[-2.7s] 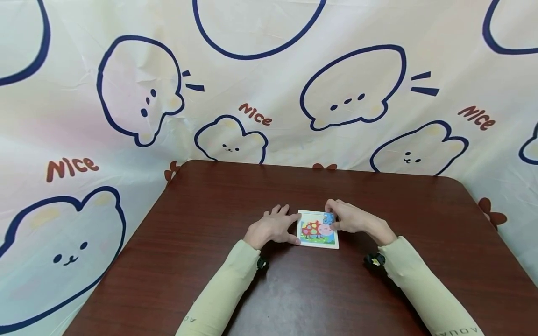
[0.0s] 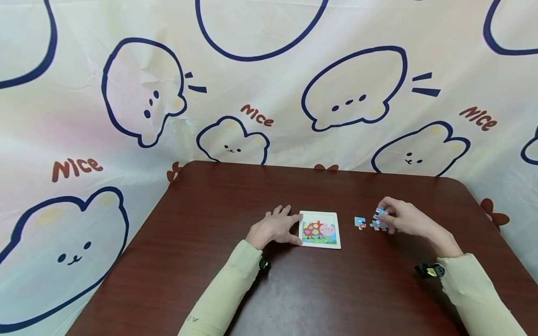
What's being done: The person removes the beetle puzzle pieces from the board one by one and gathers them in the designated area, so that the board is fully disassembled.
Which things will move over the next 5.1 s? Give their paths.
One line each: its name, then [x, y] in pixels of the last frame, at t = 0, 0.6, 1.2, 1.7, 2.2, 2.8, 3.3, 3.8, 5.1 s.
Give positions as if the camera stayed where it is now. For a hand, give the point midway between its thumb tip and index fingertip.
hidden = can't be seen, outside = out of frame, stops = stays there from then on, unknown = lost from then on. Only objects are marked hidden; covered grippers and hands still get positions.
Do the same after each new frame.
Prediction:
blue corner puzzle piece: [382, 214] [393, 223] [398, 227] stops
right hand: [372, 215] [385, 221] [391, 225] [391, 225] [375, 210] [352, 212] [333, 215] [320, 217] [306, 229]

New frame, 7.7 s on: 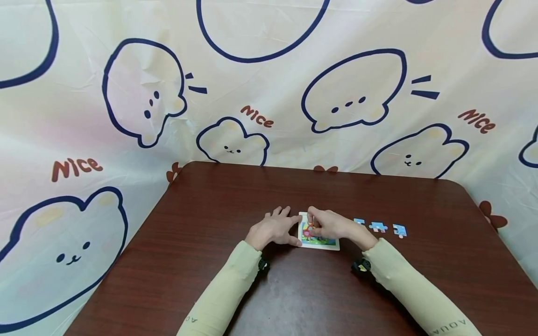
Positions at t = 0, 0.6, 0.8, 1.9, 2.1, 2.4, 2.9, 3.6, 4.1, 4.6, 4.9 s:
red and yellow edge puzzle piece: [308, 228] [307, 228] [307, 228] [307, 228] [307, 228] [307, 227] [314, 222] [344, 223] [357, 234] [362, 239] [362, 240]
right hand: [305, 228] [303, 232] [303, 232] [304, 231] [302, 233] [301, 232] [309, 222] [341, 223] [353, 232] [358, 235] [357, 236]

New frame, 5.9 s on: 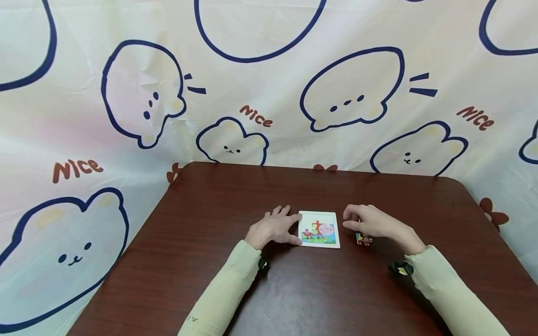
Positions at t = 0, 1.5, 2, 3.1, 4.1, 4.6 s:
right hand: [339, 224] [314, 230] stops

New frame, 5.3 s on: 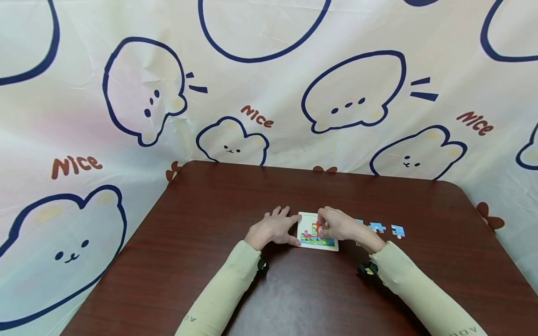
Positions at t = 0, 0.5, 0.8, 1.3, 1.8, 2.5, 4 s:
red spotted center puzzle piece: [317, 228] [316, 227] [317, 227] [317, 226] [319, 227] [344, 228] [384, 244]
right hand: [313, 230] [311, 229] [312, 229] [310, 228] [310, 228] [338, 227] [375, 239]

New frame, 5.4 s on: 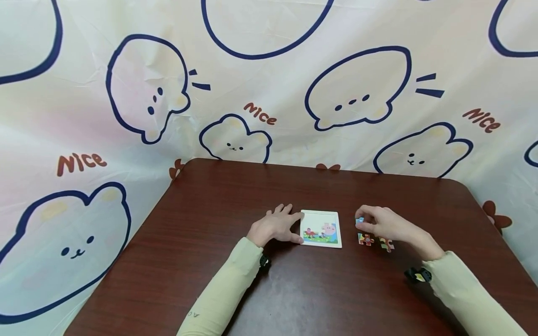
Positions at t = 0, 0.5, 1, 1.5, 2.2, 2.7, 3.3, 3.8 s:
right hand: [351, 224] [339, 222] [331, 225] [328, 229] [326, 230] stops

